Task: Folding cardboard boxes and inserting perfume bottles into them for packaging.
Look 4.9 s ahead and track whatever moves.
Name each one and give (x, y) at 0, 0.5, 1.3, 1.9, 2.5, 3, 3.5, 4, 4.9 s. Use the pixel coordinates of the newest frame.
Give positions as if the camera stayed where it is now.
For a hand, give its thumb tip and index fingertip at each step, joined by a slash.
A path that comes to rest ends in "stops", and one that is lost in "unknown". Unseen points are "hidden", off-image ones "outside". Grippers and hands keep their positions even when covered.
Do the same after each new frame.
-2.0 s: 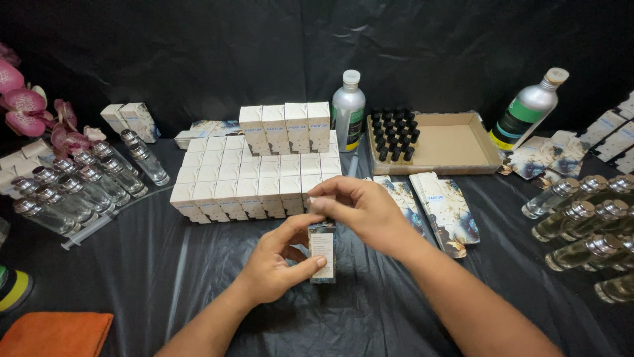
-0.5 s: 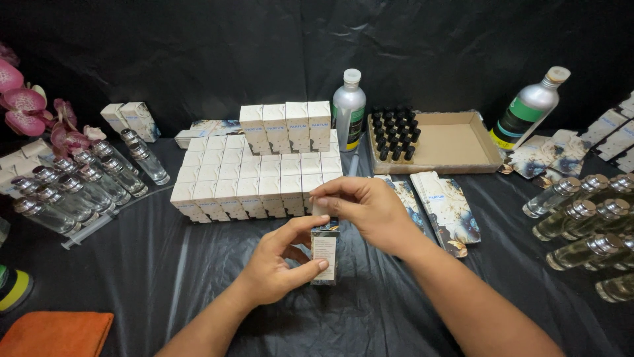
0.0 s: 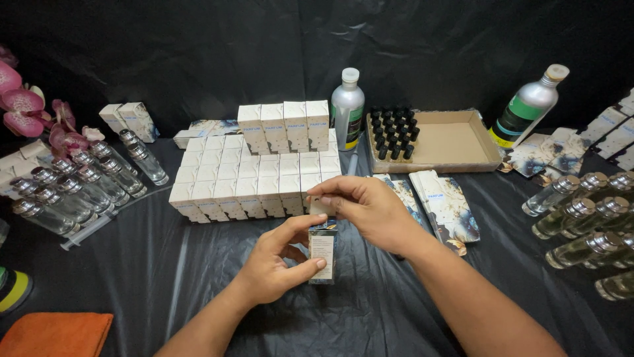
floral printed perfume box: (322, 253) (313, 241) (310, 235) (312, 232) (315, 231) (319, 229) (310, 223) (308, 219) (313, 227)
small black-capped perfume bottle: (413, 136) (413, 136) (413, 136) (413, 136) (413, 136) (414, 134) (415, 109) (312, 187) (296, 210)
left hand: (321, 261)/(326, 221) (315, 252)/(310, 204) (314, 253)/(299, 199) (313, 250)/(288, 188) (315, 248)/(292, 186) (318, 248)/(310, 204) (312, 239)/(301, 199) (308, 236)/(299, 199) (314, 240)/(308, 205)
right hand: (321, 201)/(308, 195) (317, 226)/(305, 176) (322, 206)/(307, 172) (360, 175)/(354, 147) (417, 138)/(418, 128) (415, 138)/(417, 128) (430, 101)/(435, 87) (340, 174)/(337, 153) (310, 204)/(304, 190)

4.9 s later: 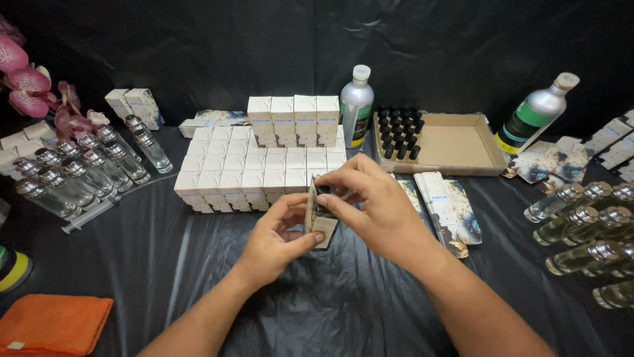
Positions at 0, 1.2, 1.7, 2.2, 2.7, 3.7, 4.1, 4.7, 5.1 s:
floral printed perfume box: (321, 222) (318, 222) (319, 223) (320, 221) (316, 219) (296, 204) (219, 126) (239, 121) (239, 121)
left hand: (321, 235)/(316, 200) (319, 236)/(303, 191) (320, 234)/(305, 192) (316, 231)/(309, 196) (314, 226)/(298, 182) (283, 221)/(277, 180) (220, 140)/(203, 107) (237, 131)/(232, 100) (240, 131)/(234, 100)
right hand: (322, 198)/(316, 185) (328, 186)/(316, 182) (328, 197)/(316, 189) (329, 196)/(320, 189) (324, 216)/(311, 186) (322, 212)/(307, 182) (378, 191)/(377, 174) (390, 218)/(386, 199) (391, 217)/(386, 199)

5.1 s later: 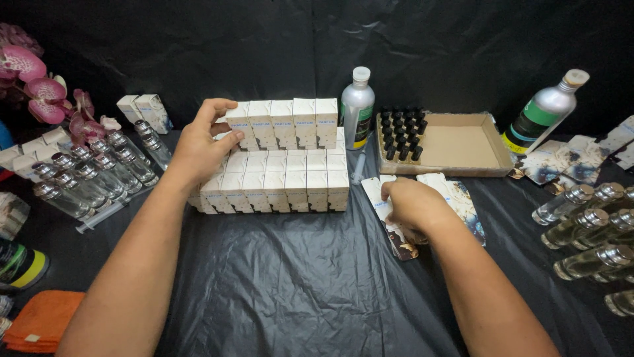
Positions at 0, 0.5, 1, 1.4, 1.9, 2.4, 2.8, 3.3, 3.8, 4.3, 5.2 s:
floral printed perfume box: (390, 217) (390, 217) (390, 217) (390, 217) (390, 217) (390, 217) (380, 206) (372, 201) (380, 209) (363, 171) (307, 204)
left hand: (240, 135)/(234, 106) (237, 138)/(224, 96) (233, 145)/(223, 112) (235, 144)/(227, 112) (239, 148)/(228, 114) (231, 141)/(212, 111) (309, 237)/(314, 227) (311, 247)/(319, 240) (314, 248)/(322, 242) (321, 240)/(325, 218) (321, 242)/(297, 192)
right hand: (392, 220)/(387, 202) (391, 221)/(387, 202) (391, 221)/(387, 201) (391, 221)/(387, 202) (391, 222)/(387, 202) (391, 222)/(389, 196) (392, 220)/(387, 189) (396, 214)/(385, 188) (401, 211)/(386, 166) (373, 179)/(386, 140) (322, 196)/(321, 197)

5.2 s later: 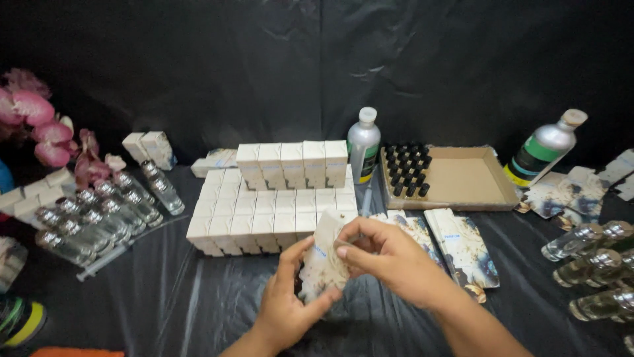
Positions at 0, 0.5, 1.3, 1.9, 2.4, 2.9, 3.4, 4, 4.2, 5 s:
floral printed perfume box: (324, 260) (323, 267) (321, 274) (330, 266) (335, 255) (332, 255) stops
left hand: (336, 293)/(310, 240) (343, 306)/(306, 241) (334, 306)/(310, 243) (331, 287)/(328, 297) (324, 283)/(330, 291) (326, 285)/(330, 295) (324, 283)/(329, 291) (326, 286)/(331, 295) (324, 285)/(329, 295) (326, 287)/(326, 300)
right hand: (338, 252)/(336, 251) (332, 261)/(327, 257) (333, 274)/(330, 263) (330, 265)/(332, 243) (330, 265)/(326, 225) (333, 254)/(326, 239) (322, 277)/(319, 280) (330, 262)/(331, 235) (325, 275)/(323, 261) (331, 261)/(330, 232)

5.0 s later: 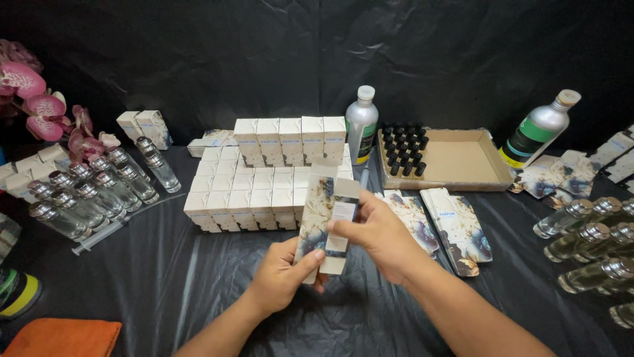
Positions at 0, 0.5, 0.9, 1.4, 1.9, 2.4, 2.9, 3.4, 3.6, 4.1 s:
floral printed perfume box: (327, 223) (329, 224) (329, 222) (325, 220) (330, 225) (329, 201) (313, 231) (316, 250) (314, 250) (325, 242)
left hand: (322, 253)/(322, 266) (324, 255)/(323, 269) (323, 255)/(322, 268) (321, 252)/(321, 264) (325, 258)/(325, 269) (307, 237)/(301, 216) (303, 230)/(306, 224) (291, 223)/(298, 229) (289, 222)/(295, 231) (324, 255)/(315, 210)
right hand: (328, 226)/(326, 198) (335, 216)/(335, 197) (334, 214)/(333, 193) (324, 228)/(322, 198) (339, 211)/(345, 187) (361, 186)/(372, 162) (334, 253)/(309, 219) (326, 265)/(304, 219) (322, 266)/(300, 226) (333, 241)/(324, 212)

